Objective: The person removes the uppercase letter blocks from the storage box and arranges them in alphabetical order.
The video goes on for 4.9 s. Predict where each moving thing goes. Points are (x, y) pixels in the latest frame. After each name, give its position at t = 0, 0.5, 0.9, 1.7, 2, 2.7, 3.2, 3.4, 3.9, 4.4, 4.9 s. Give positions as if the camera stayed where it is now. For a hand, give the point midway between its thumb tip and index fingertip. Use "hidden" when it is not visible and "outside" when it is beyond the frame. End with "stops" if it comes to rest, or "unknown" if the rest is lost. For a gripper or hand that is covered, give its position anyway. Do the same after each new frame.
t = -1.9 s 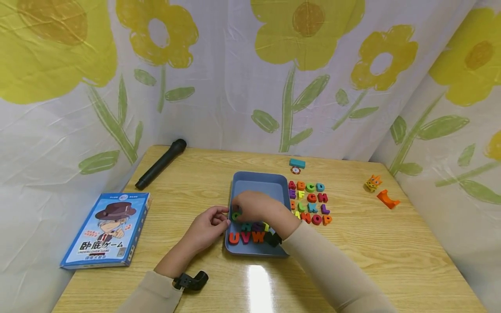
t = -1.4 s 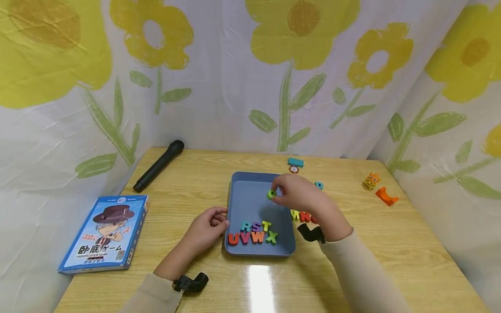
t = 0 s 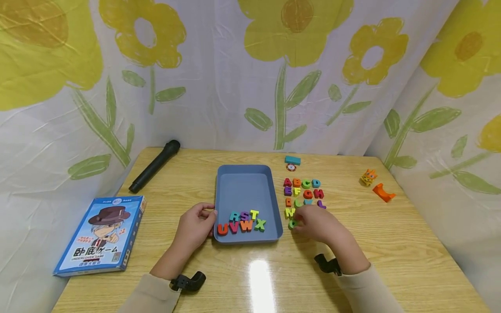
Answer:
teal letter R block: (234, 217) (234, 217) (233, 213) (231, 210) (231, 209) (237, 195) (302, 200) (308, 210) (305, 223) stops
right hand: (287, 225) (249, 201) (229, 212) (230, 209) (229, 208) (234, 199) (293, 204) (298, 214) (301, 226) (298, 227) (303, 220)

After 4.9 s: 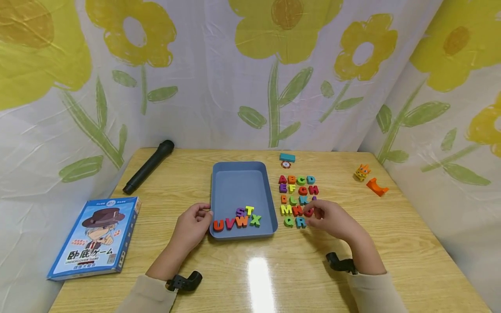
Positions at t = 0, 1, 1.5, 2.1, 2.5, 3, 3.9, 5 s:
purple letter S block: (240, 211) (239, 209) (240, 207) (241, 206) (242, 204) (245, 200) (314, 218) (311, 222)
right hand: (298, 216) (234, 209) (232, 205) (232, 206) (236, 205) (239, 202) (308, 218) (288, 209)

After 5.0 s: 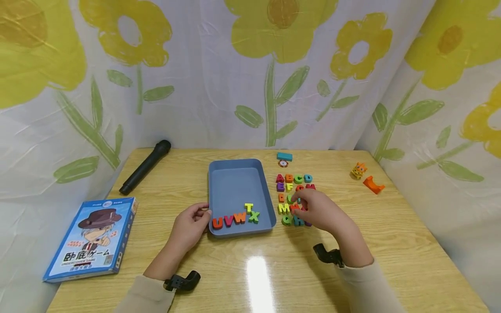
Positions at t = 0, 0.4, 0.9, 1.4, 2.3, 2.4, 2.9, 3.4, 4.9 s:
yellow letter T block: (249, 207) (248, 207) (249, 207) (265, 194) (319, 219) stops
red-orange letter U block: (218, 223) (218, 223) (218, 223) (218, 223) (218, 223) (218, 223) (218, 223) (218, 223) (260, 200)
right hand: (285, 208) (244, 205) (243, 209) (260, 197) (313, 220) (312, 220) (313, 218) (296, 206) (253, 204)

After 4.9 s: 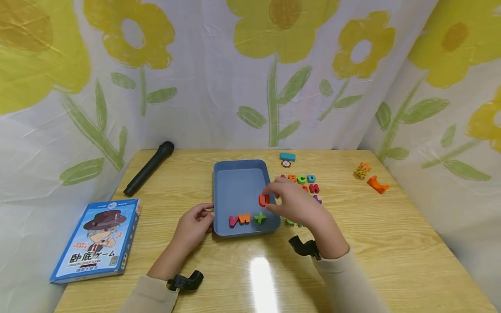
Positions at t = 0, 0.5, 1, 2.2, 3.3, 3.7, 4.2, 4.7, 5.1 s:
red-orange letter U block: (264, 200) (294, 229) (292, 231) hidden (292, 232) stops
crimson letter V block: (233, 221) (233, 221) (233, 221) (233, 220) (299, 213) (304, 230) stops
right hand: (258, 205) (288, 229) (286, 232) (228, 218) (290, 218) (297, 232) (298, 233) (281, 214) (242, 216)

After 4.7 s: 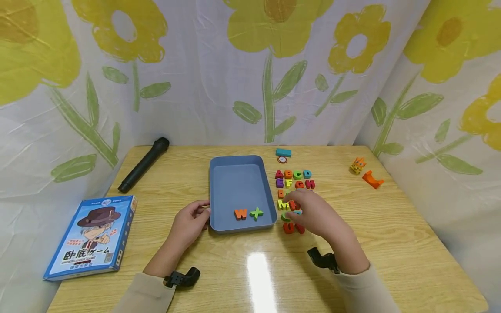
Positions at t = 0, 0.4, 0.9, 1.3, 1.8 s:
orange letter W block: (240, 213) (241, 213) (240, 214) (266, 203) (315, 220)
right hand: (277, 210) (238, 212) (236, 216) (262, 205) (308, 219)

